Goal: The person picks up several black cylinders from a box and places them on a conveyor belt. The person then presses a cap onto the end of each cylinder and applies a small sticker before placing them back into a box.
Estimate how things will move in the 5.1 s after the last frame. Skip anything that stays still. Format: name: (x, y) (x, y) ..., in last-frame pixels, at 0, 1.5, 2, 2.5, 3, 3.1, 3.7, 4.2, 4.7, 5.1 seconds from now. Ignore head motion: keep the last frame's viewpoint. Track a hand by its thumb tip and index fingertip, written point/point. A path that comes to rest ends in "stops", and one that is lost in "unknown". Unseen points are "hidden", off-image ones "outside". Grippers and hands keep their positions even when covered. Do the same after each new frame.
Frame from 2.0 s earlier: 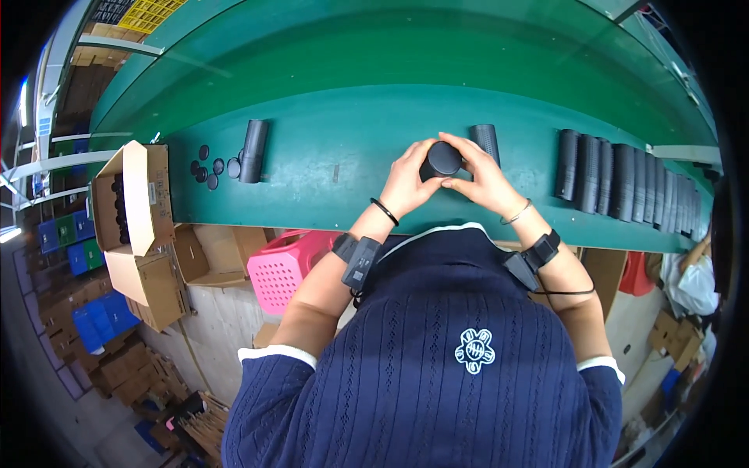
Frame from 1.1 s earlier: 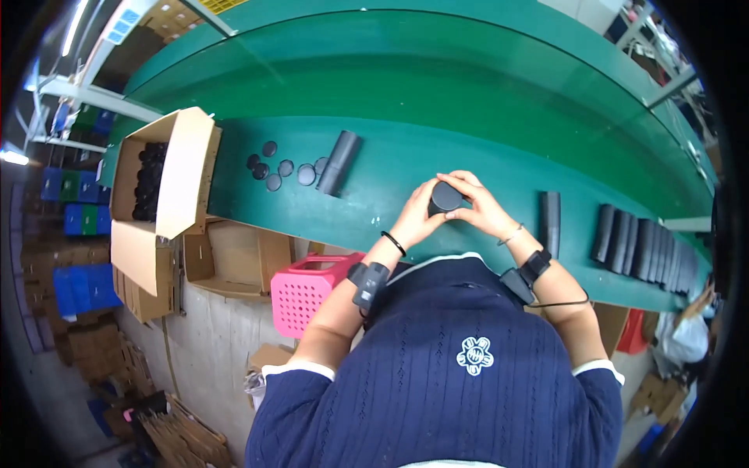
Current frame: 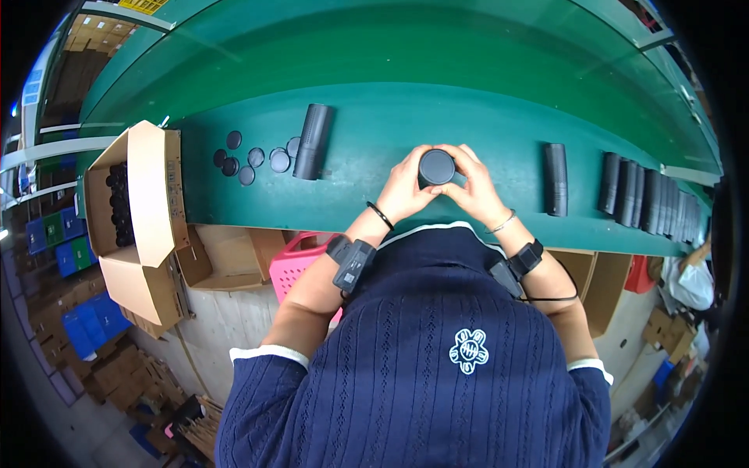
black cylinder tube: (434, 171) (379, 191) (328, 206) (337, 199) (374, 189) (385, 185) (417, 182) (412, 186) (406, 179) (396, 174)
round black cap: (437, 166) (382, 165) (325, 186) (334, 176) (374, 168) (388, 167) (422, 175) (414, 180) (409, 173) (400, 167)
small flat metal blade: hidden hidden hidden hidden (429, 107) (448, 134) (444, 187) (434, 194) (433, 180) (435, 169)
left hand: (445, 187)/(434, 148) (398, 185)/(381, 152) (349, 199)/(318, 172) (354, 195)/(327, 166) (390, 191)/(374, 152) (403, 191)/(390, 152) (432, 197)/(419, 160) (428, 200)/(411, 165) (423, 194)/(400, 155) (417, 184)/(391, 151)

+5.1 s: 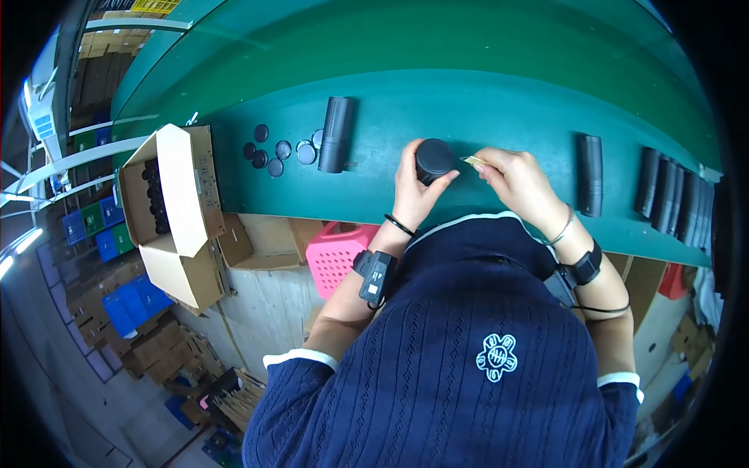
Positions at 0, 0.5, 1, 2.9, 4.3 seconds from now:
round black cap: (435, 156) (452, 153) (456, 151) (467, 149) hidden
small flat metal blade: (473, 161) (465, 168) (466, 169) (473, 166) (495, 148)
left hand: (454, 175)/(425, 139) (455, 168)/(442, 135) (457, 169)/(445, 133) (464, 163)/(455, 133) (474, 151)/(472, 140)
right hand: (483, 168)/(480, 165) (474, 178)/(477, 177) (472, 176)/(478, 178) (480, 174)/(487, 178) (503, 161)/(505, 164)

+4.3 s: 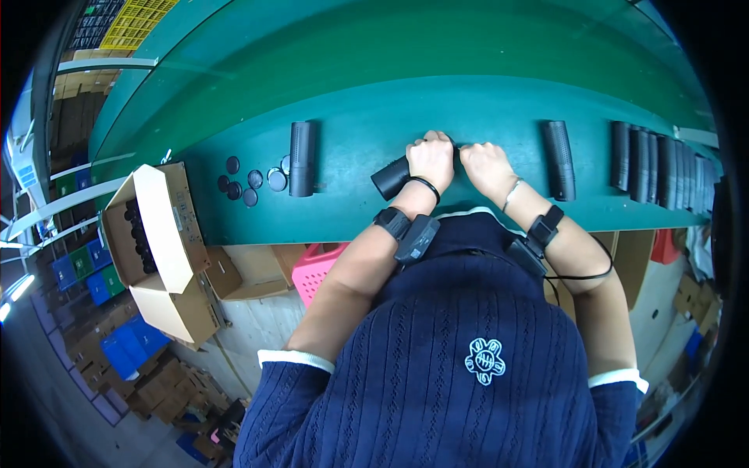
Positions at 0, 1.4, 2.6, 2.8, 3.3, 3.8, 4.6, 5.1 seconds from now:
black cylinder tube: (410, 168) (352, 162) (294, 251) (294, 250) (361, 210) (463, 172) (475, 185) (475, 185)
round black cap: (255, 179) (255, 179) (255, 179) (256, 174) (357, 170) (663, 223) (506, 184) (508, 184)
left hand: (439, 154)/(436, 143) (374, 169)/(346, 141) (309, 249)/(283, 237) (302, 249)/(282, 230) (370, 219)/(369, 171) (477, 195)/(473, 155) (509, 197)/(498, 163) (508, 197)/(500, 168)
right hand: (468, 159)/(471, 162) (153, 15)/(155, 7) (263, 153)/(262, 154) (251, 163)/(255, 160) (375, 177)/(349, 146) (667, 245)/(666, 188) (511, 203)/(506, 170) (510, 204)/(503, 173)

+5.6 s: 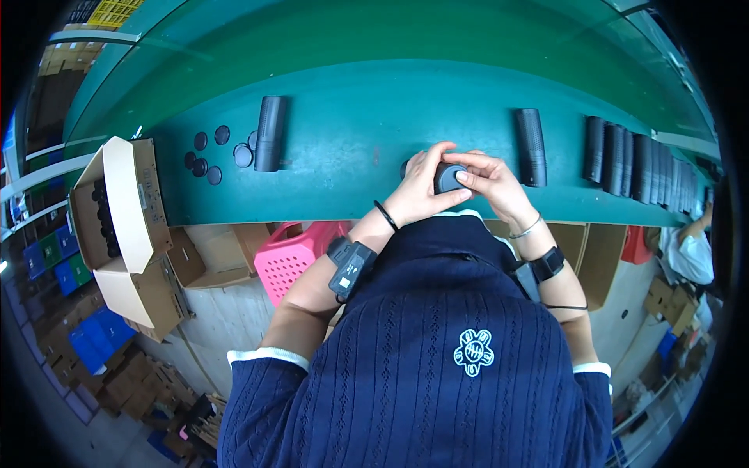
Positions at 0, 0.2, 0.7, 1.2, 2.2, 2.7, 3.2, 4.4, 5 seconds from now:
left hand: (463, 195)/(454, 146) (461, 194)/(448, 145) (464, 189)/(458, 156) (469, 192)/(462, 157) (471, 192)/(464, 158) (468, 191)/(461, 158) (468, 195)/(459, 158) (464, 189)/(458, 156) (452, 187)/(448, 151)
right hand: (458, 175)/(447, 159) (454, 178)/(443, 158) (465, 197)/(453, 154) (468, 197)/(461, 161) (469, 197)/(460, 162) (466, 197)/(458, 161) (466, 197)/(457, 163) (463, 194)/(454, 160) (453, 184)/(445, 158)

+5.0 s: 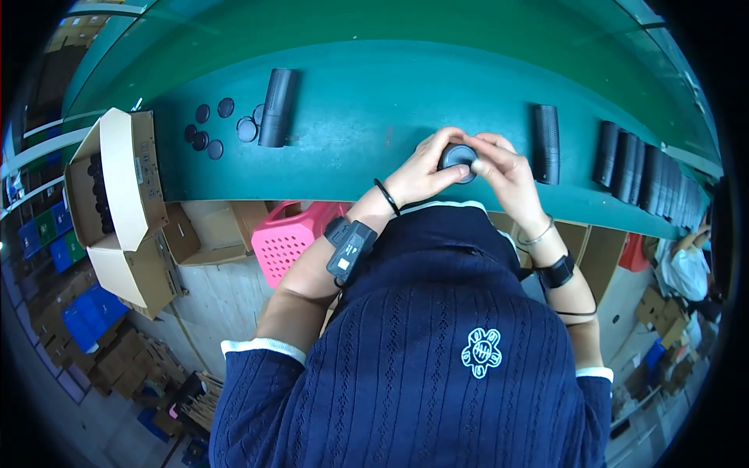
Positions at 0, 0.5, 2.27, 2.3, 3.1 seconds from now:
black cylinder tube: (547, 144) (547, 144) (564, 140) (563, 137) (559, 151)
left hand: (466, 175)/(465, 138) (473, 186)/(471, 129) (564, 165)/(566, 125) (564, 162)/(565, 123) (566, 145)/(563, 126)
right hand: (469, 172)/(462, 144) (464, 162)/(456, 152) (582, 146)/(574, 137) (582, 144)/(574, 136) (574, 139)/(567, 135)

